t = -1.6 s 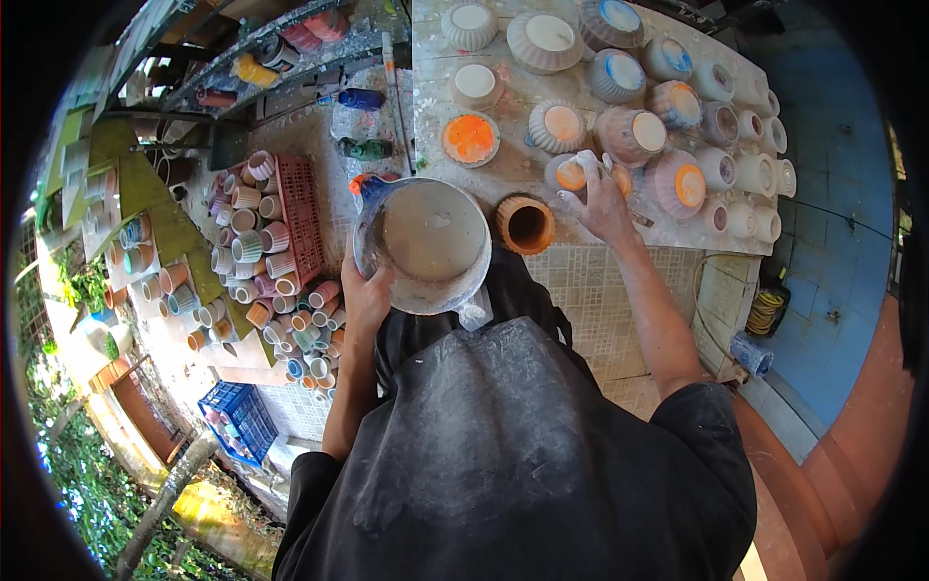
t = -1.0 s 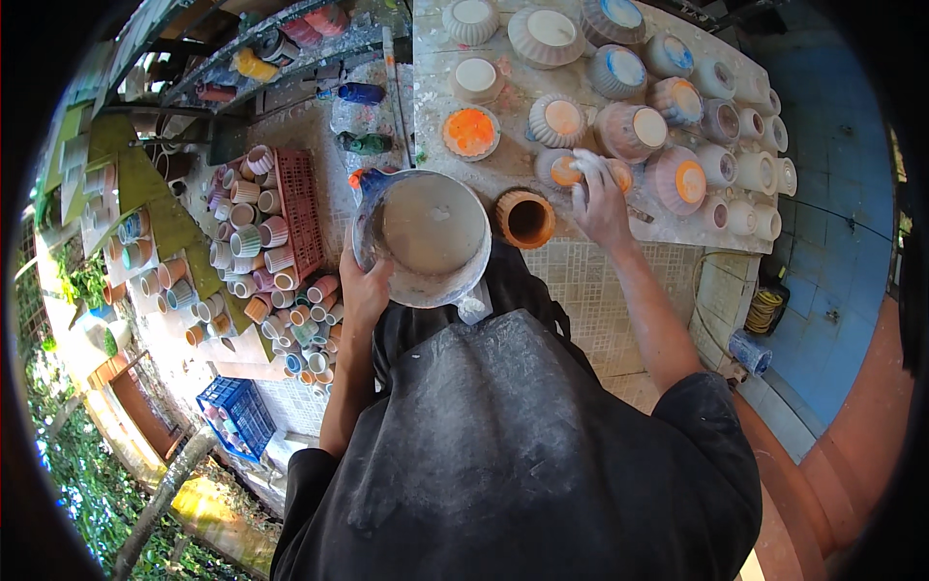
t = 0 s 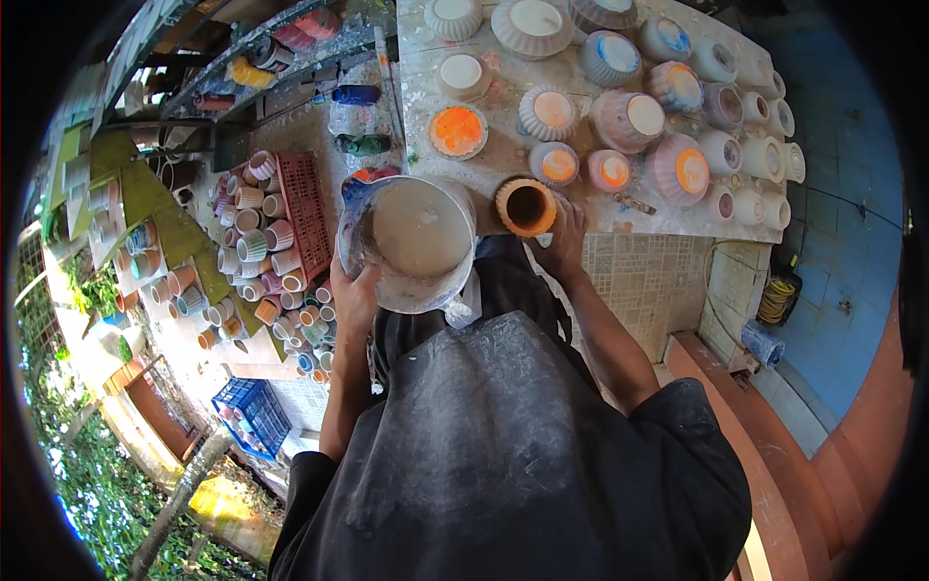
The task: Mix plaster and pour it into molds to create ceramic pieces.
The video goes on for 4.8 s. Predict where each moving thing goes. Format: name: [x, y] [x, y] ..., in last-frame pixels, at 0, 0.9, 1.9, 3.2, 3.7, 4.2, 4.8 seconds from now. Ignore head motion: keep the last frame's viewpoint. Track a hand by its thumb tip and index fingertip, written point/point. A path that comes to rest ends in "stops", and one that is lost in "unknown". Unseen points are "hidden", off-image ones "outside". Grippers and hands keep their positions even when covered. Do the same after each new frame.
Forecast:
orange vase mold: [525, 206] [528, 212] [553, 227] [530, 212] [528, 207] stops
right hand: [525, 235]/[550, 197] [511, 225]/[544, 197] [529, 243]/[572, 214] [520, 224]/[543, 196] [519, 225]/[546, 191] [518, 230]/[545, 196] [509, 226]/[550, 191]

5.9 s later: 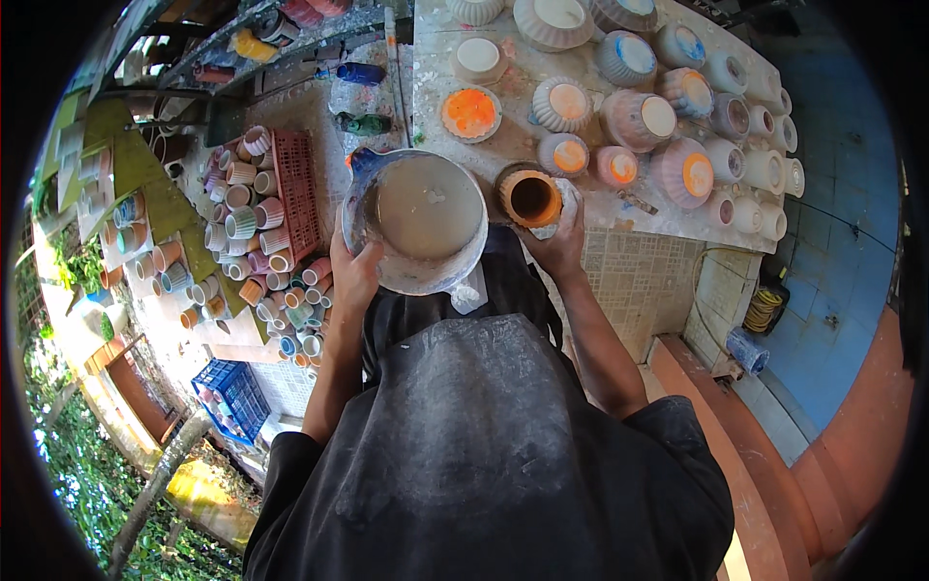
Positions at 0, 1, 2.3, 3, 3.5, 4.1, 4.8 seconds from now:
plaster mixing jug: [417, 221] [424, 220] [459, 217] stops
orange vase mold: [530, 196] [530, 197] hidden [551, 193] stops
long flat stirring stick: [395, 73] [395, 73] [395, 73] [418, 79] [403, 62] [247, 156] [397, 329]
left hand: [376, 246]/[367, 203] [385, 245]/[374, 197] [271, 260]/[275, 267] [263, 375]/[269, 380] [253, 301]/[259, 302] [177, 117]/[193, 113] [241, 177]/[275, 195]
right hand: [517, 221]/[558, 185] [511, 219]/[550, 192] [292, 153]/[292, 147] [414, 142]/[428, 138] [408, 99]/[422, 107] [255, 260]/[270, 244] [328, 552]/[381, 518]

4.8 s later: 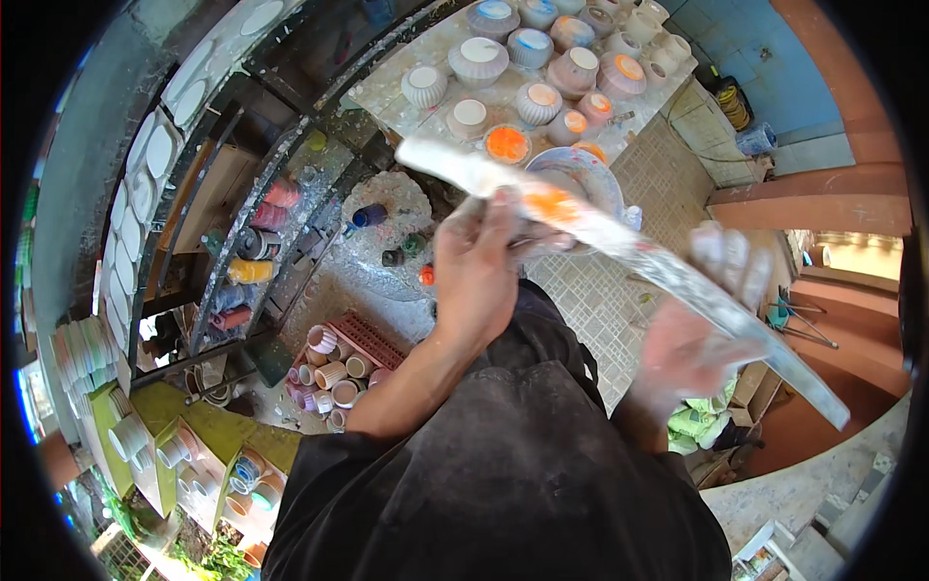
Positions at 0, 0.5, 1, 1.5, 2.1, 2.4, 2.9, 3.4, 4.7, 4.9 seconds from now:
plaster mixing jug: [578, 183] [578, 183] [566, 208] [572, 206] [574, 206] [570, 208] [574, 206] [576, 206] [577, 210] [587, 203]
long flat stirring stick: [631, 254] [705, 167] [706, 196] [683, 123] [698, 165] [673, 130] [672, 112] [698, 140] [684, 128] [712, 146]
left hand: [501, 190]/[528, 194] [494, 154]/[488, 170] [522, 163]/[513, 168] [524, 159]/[516, 168] [522, 161]/[513, 169] [524, 164]/[515, 170] [520, 165]/[514, 170] [518, 168]/[516, 171] [525, 165]/[518, 167] [529, 166]/[525, 169]
right hand: [770, 353]/[759, 275] [777, 155]/[756, 184] [646, 177]/[629, 204] [595, 143]/[593, 163] [614, 172]/[602, 187] [577, 147]/[574, 151] [580, 148]/[576, 156] [606, 165]/[610, 175] [581, 157]/[581, 155] [617, 181]/[615, 176]

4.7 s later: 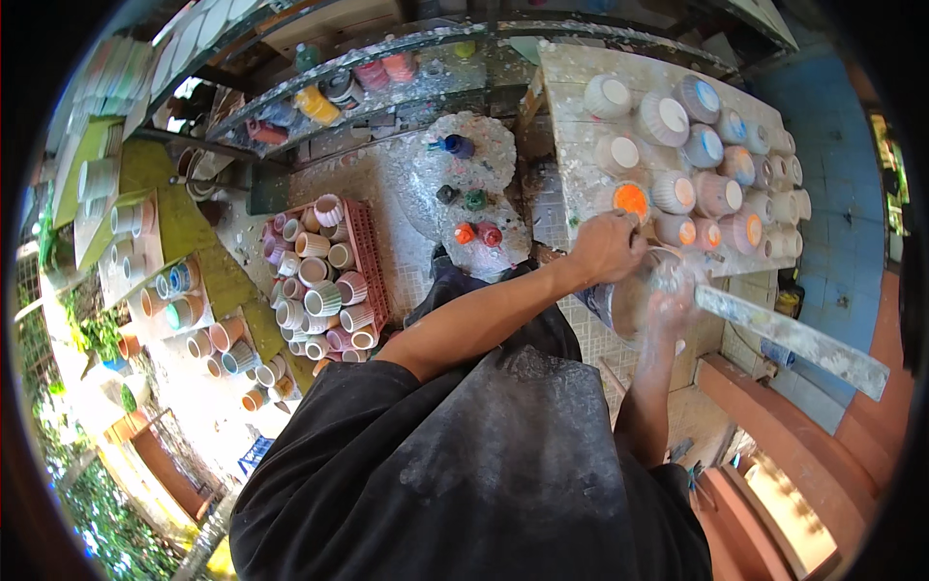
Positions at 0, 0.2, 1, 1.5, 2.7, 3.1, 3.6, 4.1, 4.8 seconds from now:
long flat stirring stick: [762, 322] [766, 351] [764, 320] [758, 322] [764, 348] [766, 363] [749, 370] [757, 361] [749, 379]
right hand: [681, 272]/[681, 270] [685, 309]/[687, 304] [674, 273]/[669, 278] [667, 284]/[665, 284] [678, 315]/[684, 318] [713, 300]/[713, 306] [656, 311]/[670, 300] [689, 333]/[693, 333] [685, 326]/[673, 324]

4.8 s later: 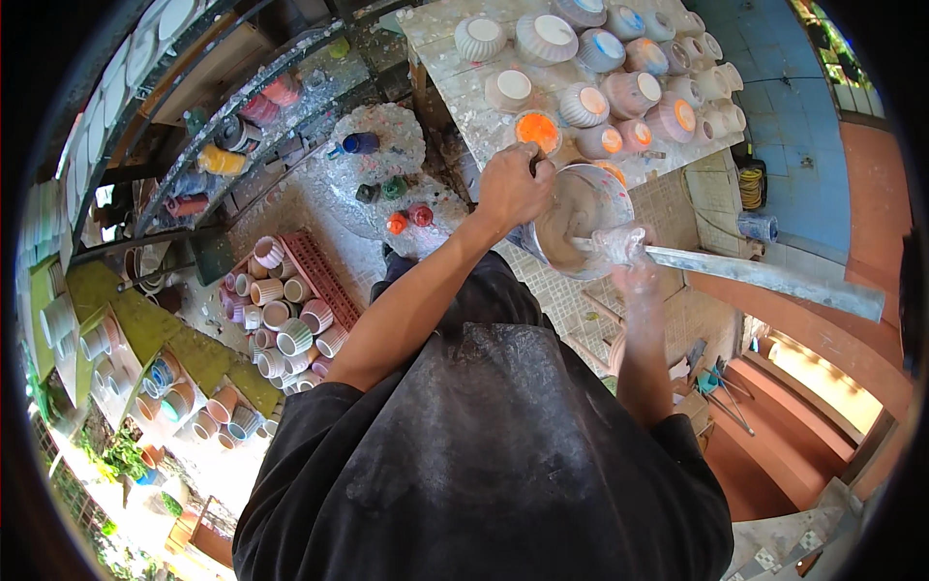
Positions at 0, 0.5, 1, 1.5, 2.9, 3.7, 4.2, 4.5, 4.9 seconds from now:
long flat stirring stick: [726, 269] [747, 213] [719, 268] [754, 217] [734, 217] [732, 210] [738, 210] [740, 219] [724, 234]
right hand: [632, 235]/[620, 238] [680, 184]/[657, 176] [626, 239]/[604, 245] [626, 204]/[639, 205] [650, 176]/[642, 168] [627, 175]/[619, 179] [631, 206]/[626, 209] [629, 187]/[634, 181] [636, 212]/[636, 211]

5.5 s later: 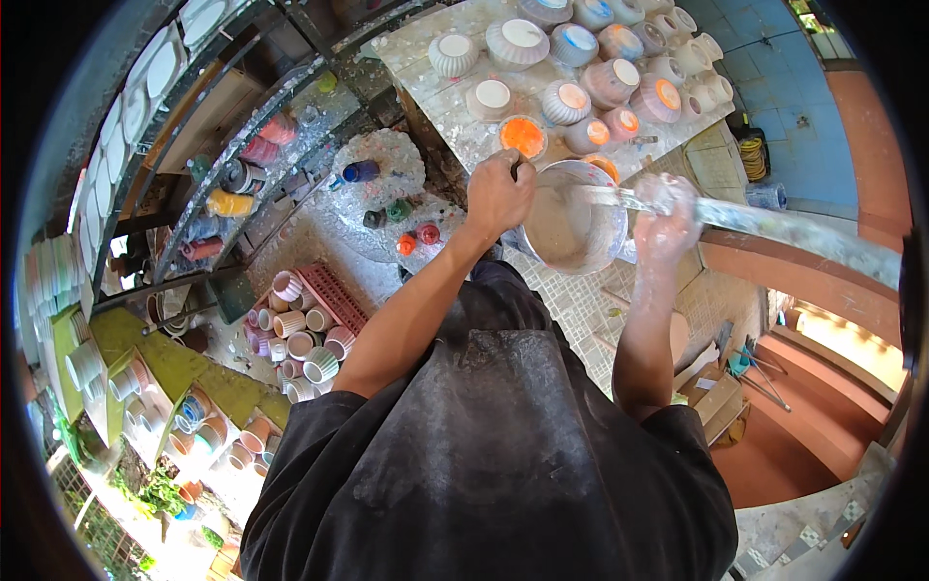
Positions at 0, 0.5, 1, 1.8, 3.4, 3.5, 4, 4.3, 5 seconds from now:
long flat stirring stick: [733, 216] [713, 228] [739, 201] [738, 171] [734, 209] [738, 182] [717, 219] [724, 201] [738, 182]
right hand: [670, 187]/[668, 186] [623, 215]/[625, 214] [633, 183]/[630, 183] [606, 184]/[604, 180] [629, 209]/[625, 208] [627, 175]/[625, 173] [619, 208]/[620, 211] [662, 175]/[662, 175] [639, 187]/[645, 179]

